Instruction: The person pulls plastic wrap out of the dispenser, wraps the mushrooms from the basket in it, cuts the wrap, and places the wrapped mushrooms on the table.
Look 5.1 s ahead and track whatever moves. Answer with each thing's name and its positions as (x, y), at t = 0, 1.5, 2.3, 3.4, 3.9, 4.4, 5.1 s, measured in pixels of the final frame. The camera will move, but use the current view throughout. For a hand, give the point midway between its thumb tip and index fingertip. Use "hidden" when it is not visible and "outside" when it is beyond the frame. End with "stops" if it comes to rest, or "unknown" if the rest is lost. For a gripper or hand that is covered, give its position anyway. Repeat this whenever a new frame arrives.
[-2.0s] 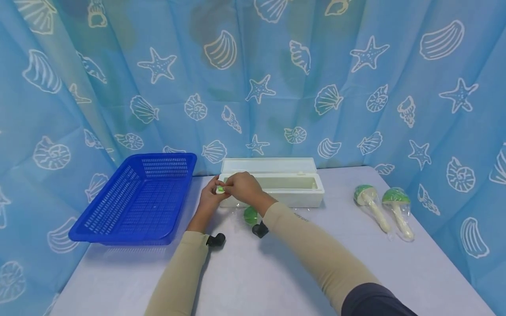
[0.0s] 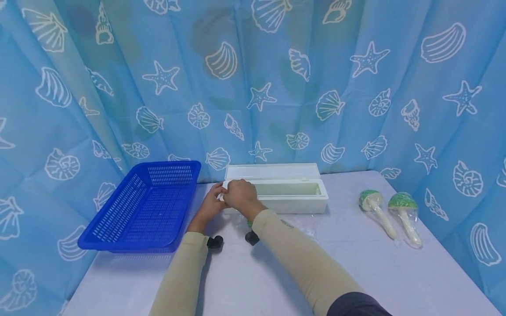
green-capped mushroom with white stem: (250, 224) (250, 224) (250, 224) (250, 224) (250, 224) (250, 224) (269, 224)
sheet of clear plastic wrap: (296, 223) (296, 223) (296, 223) (285, 219) (284, 218) (279, 218) (279, 220)
left hand: (235, 198) (237, 197) (238, 198) (239, 203) (244, 205) (248, 220) (251, 217)
right hand: (235, 195) (298, 192) (321, 193) (314, 198) (310, 202) (295, 216) (294, 223)

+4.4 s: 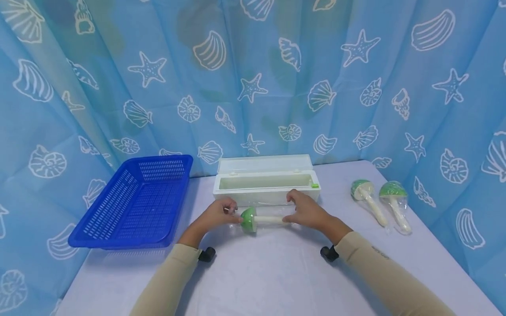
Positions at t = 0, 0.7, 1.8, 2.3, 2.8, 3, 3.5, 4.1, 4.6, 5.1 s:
green-capped mushroom with white stem: (261, 220) (262, 216) (263, 212) (264, 212) (264, 215) (265, 214) (264, 209) (266, 209) (265, 203) (266, 207)
sheet of clear plastic wrap: (266, 213) (266, 215) (264, 211) (268, 213) (267, 215) (268, 214) (268, 209) stops
left hand: (242, 213) (245, 210) (249, 198) (261, 208) (262, 207) (261, 206) (257, 202) (261, 206) (259, 202) (261, 207)
right hand: (287, 208) (287, 215) (287, 212) (289, 212) (291, 219) (290, 221) (293, 205) (284, 193) (292, 185) (289, 195)

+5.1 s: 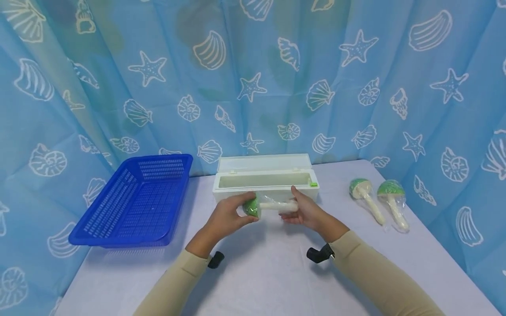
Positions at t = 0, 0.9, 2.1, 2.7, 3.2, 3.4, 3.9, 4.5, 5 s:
green-capped mushroom with white stem: (266, 206) (267, 195) (252, 207) (250, 207) (249, 207) (249, 211) (248, 220) (295, 196) (326, 185)
sheet of clear plastic wrap: (268, 205) (267, 195) (253, 205) (251, 205) (250, 206) (250, 210) (250, 220) (295, 197) (326, 186)
left hand: (260, 206) (252, 193) (253, 189) (247, 186) (245, 188) (244, 187) (242, 188) (220, 189) (216, 190)
right hand: (289, 194) (282, 195) (265, 202) (263, 207) (263, 208) (261, 212) (267, 227) (309, 208) (335, 199)

